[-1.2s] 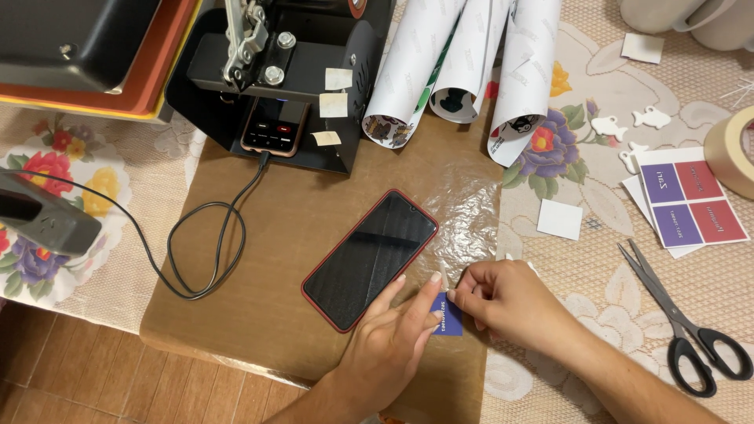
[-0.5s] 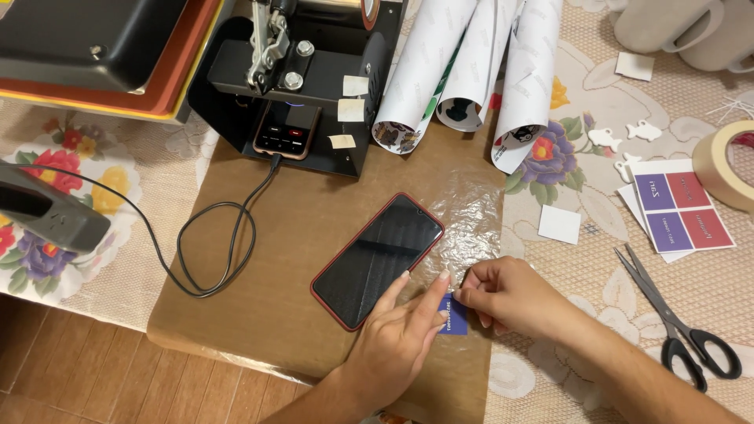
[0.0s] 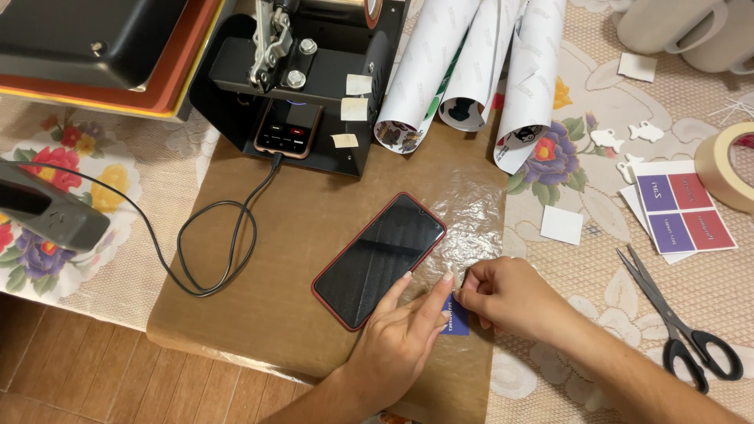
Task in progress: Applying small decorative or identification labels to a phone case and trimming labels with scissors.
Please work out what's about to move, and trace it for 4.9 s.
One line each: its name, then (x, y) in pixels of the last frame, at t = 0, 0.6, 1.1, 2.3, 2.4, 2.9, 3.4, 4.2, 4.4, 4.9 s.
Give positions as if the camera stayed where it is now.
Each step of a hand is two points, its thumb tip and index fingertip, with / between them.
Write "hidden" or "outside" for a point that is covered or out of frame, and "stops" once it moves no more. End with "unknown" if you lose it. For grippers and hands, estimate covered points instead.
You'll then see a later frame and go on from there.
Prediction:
purple square label: (456, 316) (453, 314) (454, 314) (459, 322) (468, 315) (526, 316) (545, 305) (546, 289) (550, 286) (556, 281)
small piece of masking tape: (449, 277) (447, 277) (446, 277) (411, 240) (416, 240) (468, 231) (510, 181) (499, 159) (499, 159) (521, 172)
left hand: (438, 319)/(446, 282) (441, 315)/(443, 281) (442, 314)/(445, 281) (453, 323)/(411, 246) (463, 323)/(416, 249) (504, 318)/(464, 243) (537, 278)/(500, 190) (533, 267)/(490, 169) (528, 263)/(491, 168) (532, 269)/(517, 179)
right hand: (460, 296)/(471, 310) (482, 312)/(482, 297) (488, 327)/(480, 300) (459, 336)/(470, 322) (475, 326)/(477, 322) (517, 315)/(512, 316) (521, 300)/(515, 303) (526, 285)/(517, 293) (530, 276)/(526, 309) (529, 271)/(524, 300)

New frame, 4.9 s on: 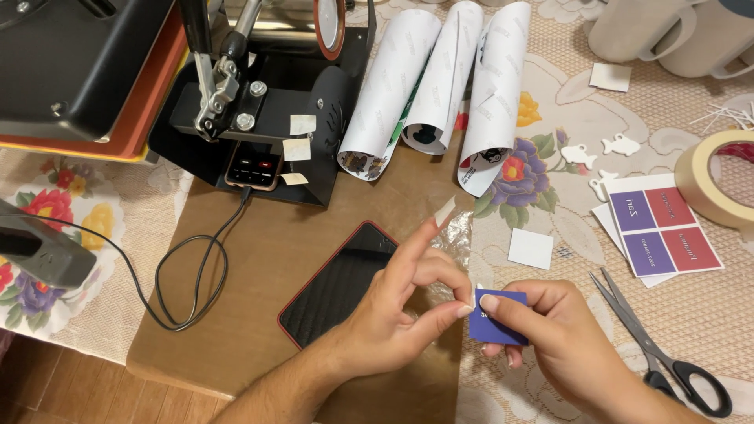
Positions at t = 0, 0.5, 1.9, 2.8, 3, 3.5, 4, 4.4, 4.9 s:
purple square label: (498, 317) (502, 302) (480, 316) (482, 315) (482, 314) (465, 323) (445, 338) stops
small piece of masking tape: (444, 211) (429, 219) (426, 196) (424, 201) (421, 200) (412, 190) (402, 194) (392, 207) (411, 227)
thin purple paper strip: hidden hidden hidden hidden hidden (450, 304) (453, 306) (461, 299) (477, 287)
left hand: (464, 308)/(434, 220) (461, 328)/(423, 226) (454, 299)/(422, 203) (457, 298)/(417, 209) (456, 298)/(415, 209) (448, 289)/(407, 200) (444, 287)/(398, 205) (444, 289)/(390, 214) (462, 307)/(424, 251)
right hand: (483, 302)/(481, 332) (486, 290)/(483, 314) (471, 310)/(468, 328) (472, 309)/(468, 328) (472, 308)/(468, 327) (453, 320)/(449, 323) (451, 331)/(462, 299) (479, 291)/(471, 289) (496, 285)/(494, 275)

